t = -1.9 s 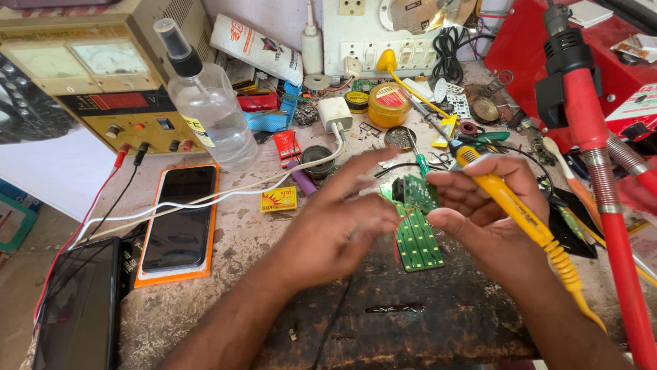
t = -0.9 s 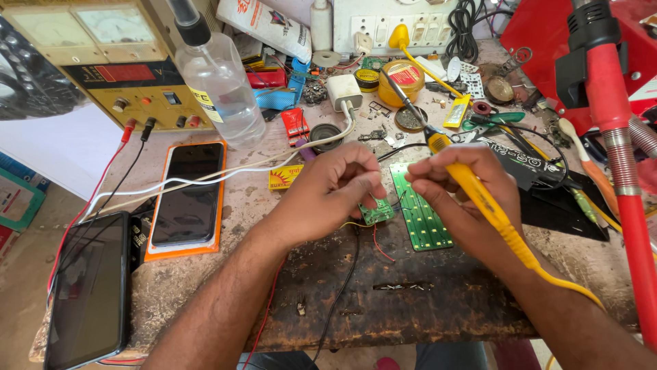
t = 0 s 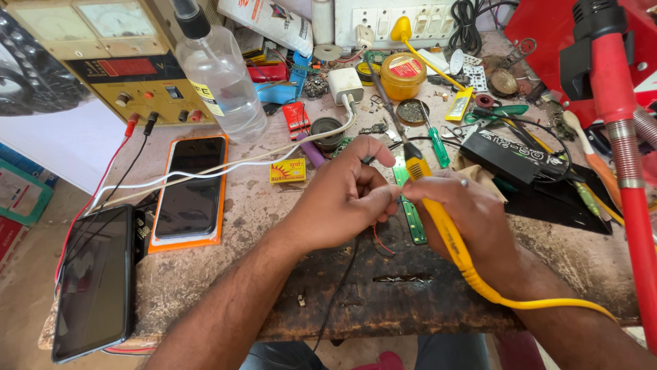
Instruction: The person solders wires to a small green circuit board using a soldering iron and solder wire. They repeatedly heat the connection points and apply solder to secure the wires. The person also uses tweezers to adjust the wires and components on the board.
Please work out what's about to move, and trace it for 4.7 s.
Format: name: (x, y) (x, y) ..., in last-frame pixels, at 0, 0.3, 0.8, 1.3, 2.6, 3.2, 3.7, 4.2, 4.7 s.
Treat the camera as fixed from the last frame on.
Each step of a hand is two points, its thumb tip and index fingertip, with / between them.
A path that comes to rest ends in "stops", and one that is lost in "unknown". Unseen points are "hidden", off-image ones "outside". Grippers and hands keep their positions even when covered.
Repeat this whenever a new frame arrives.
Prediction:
yellow soldering iron: (427, 195) (447, 185) (461, 181) (452, 187) (529, 173) (573, 96) (523, 75) (598, 89) (559, 224)
left hand: (394, 191)/(391, 163) (399, 206)/(397, 187) (391, 205)/(388, 196) (393, 206)/(393, 195) (381, 213)/(376, 208) stops
right hand: (413, 197)/(414, 185) (411, 188)/(426, 172) (417, 199)/(438, 169) (413, 203)/(432, 179) (500, 173)/(506, 145) (532, 91)/(544, 90) (495, 74)/(506, 80) (568, 79)/(572, 82) (536, 211)/(548, 212)

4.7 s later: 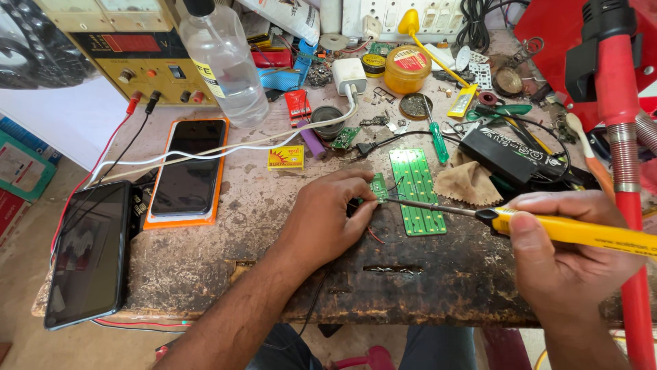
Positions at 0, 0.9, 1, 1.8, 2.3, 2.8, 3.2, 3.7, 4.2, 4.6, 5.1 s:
yellow soldering iron: (544, 227) (541, 215) (543, 210) (537, 198) (520, 181) (521, 190) (542, 175) (541, 178) (567, 180) (517, 192) (438, 194)
left hand: (371, 205)/(369, 199) (369, 206)/(368, 199) (369, 205)/(368, 199) (369, 204)/(367, 199) (369, 200)/(366, 199) (367, 201)/(363, 198) (367, 199)/(364, 196) (366, 198)/(361, 197) (366, 197)/(362, 196) (366, 200)/(362, 197) (356, 209)/(364, 182)
right hand: (522, 213)/(535, 215) (516, 198)/(525, 206) (517, 194)/(523, 205) (512, 184)/(517, 191) (487, 169)/(501, 172) (482, 168)/(499, 181) (519, 157)/(528, 168) (514, 161)/(523, 182) (552, 173)/(558, 165) (479, 178)/(493, 169) (407, 201)/(413, 171)

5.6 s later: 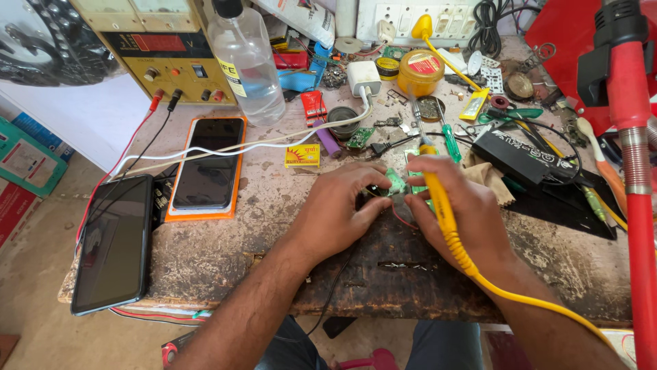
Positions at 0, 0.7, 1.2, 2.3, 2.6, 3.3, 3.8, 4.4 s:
yellow soldering iron: (434, 185) (471, 170) outside (588, 51) stops
small green circuit board with wires: (393, 183) (388, 181) (368, 170) (363, 161) (367, 157) (361, 147) (359, 147) (366, 151)
black metal tweezers: hidden hidden hidden hidden hidden (514, 91) (431, 139) (412, 150)
left hand: (386, 205)/(384, 186) (403, 214)/(399, 152) (392, 196)/(390, 154) (386, 184)/(382, 151) (385, 180)/(386, 143) (379, 167)/(375, 122) (379, 167)/(378, 131) (387, 175)/(392, 135)
right hand: (409, 198)/(416, 161) (422, 182)/(446, 148) outside (538, 141)/(543, 131) (533, 123)/(520, 108) (525, 103)/(515, 86) (432, 149)/(430, 93) (429, 156)/(421, 140)

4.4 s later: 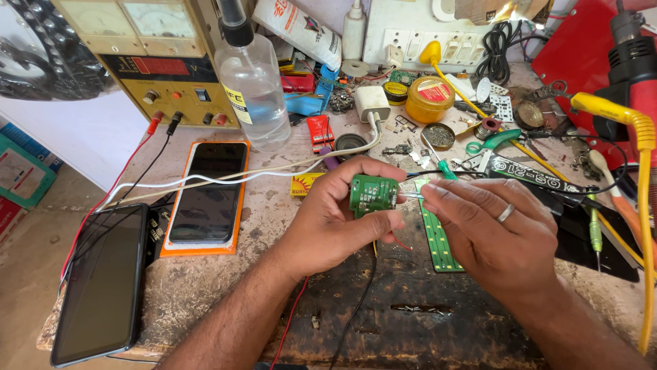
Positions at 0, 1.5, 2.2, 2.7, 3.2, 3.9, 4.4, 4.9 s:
small green circuit board with wires: (373, 194) (373, 196) (374, 196) (375, 198) (376, 201) (374, 200) (376, 203) (386, 199)
left hand: (394, 221)/(399, 178) (396, 214)/(400, 186) (396, 214)/(400, 187) (397, 215)/(400, 189) (399, 218)/(404, 195) (396, 216)/(400, 193) (400, 219)/(404, 199) (384, 190)/(403, 179)
right hand: (438, 202)/(432, 188) (439, 215)/(424, 193) (438, 217)/(425, 196) (439, 214)/(426, 194) (429, 214)/(425, 196) (433, 214)/(422, 197) (431, 214)/(424, 198) (430, 204)/(429, 184)

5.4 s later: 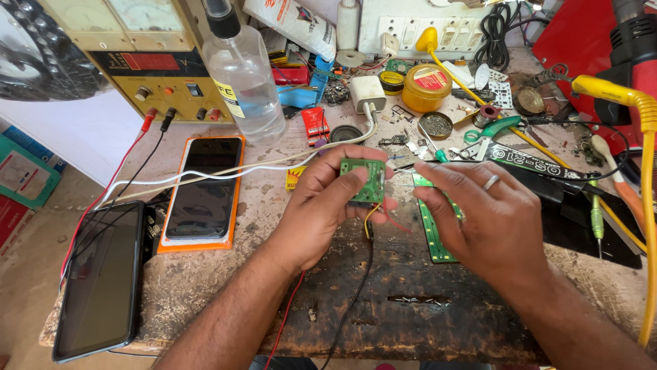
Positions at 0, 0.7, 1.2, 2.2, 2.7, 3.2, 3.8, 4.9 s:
yellow soldering iron: (598, 88) (598, 88) (598, 88) (598, 88) (598, 88) (636, 101) (589, 120) (549, 179)
small green circuit board with wires: (362, 180) (392, 195) (398, 205) (385, 198) (370, 194) (374, 202) stops
black metal tweezers: (415, 170) (453, 196) (454, 202) (458, 184) (458, 199) stops
left hand: (362, 171)/(379, 158) (394, 201)/(393, 173) (388, 193)/(398, 184) (376, 179)/(387, 178) (367, 174)/(370, 175) (378, 182)/(381, 184) stops
right hand: (420, 192)/(423, 166) (421, 208)/(421, 186) (418, 208)/(421, 186) (431, 189)/(437, 156) (545, 107)/(588, 104) (630, 83)/(621, 99) (600, 108)/(590, 114) (576, 169)/(566, 170)

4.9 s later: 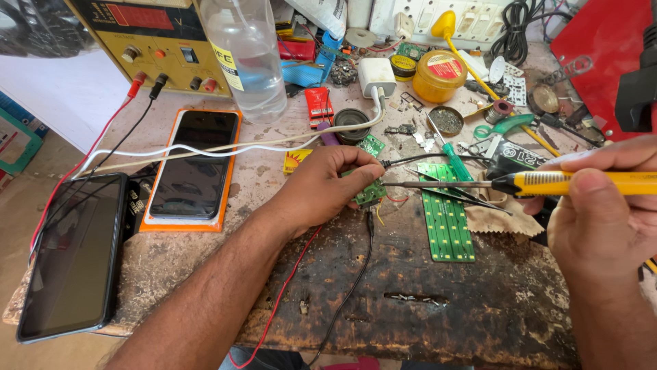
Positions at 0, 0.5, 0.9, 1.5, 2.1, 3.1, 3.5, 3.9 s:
right hand: (594, 174)/(580, 175) (565, 174)/(577, 176) (559, 173)/(572, 176) (587, 185)/(585, 183) (586, 186)/(582, 182) (593, 182)/(581, 176) stops

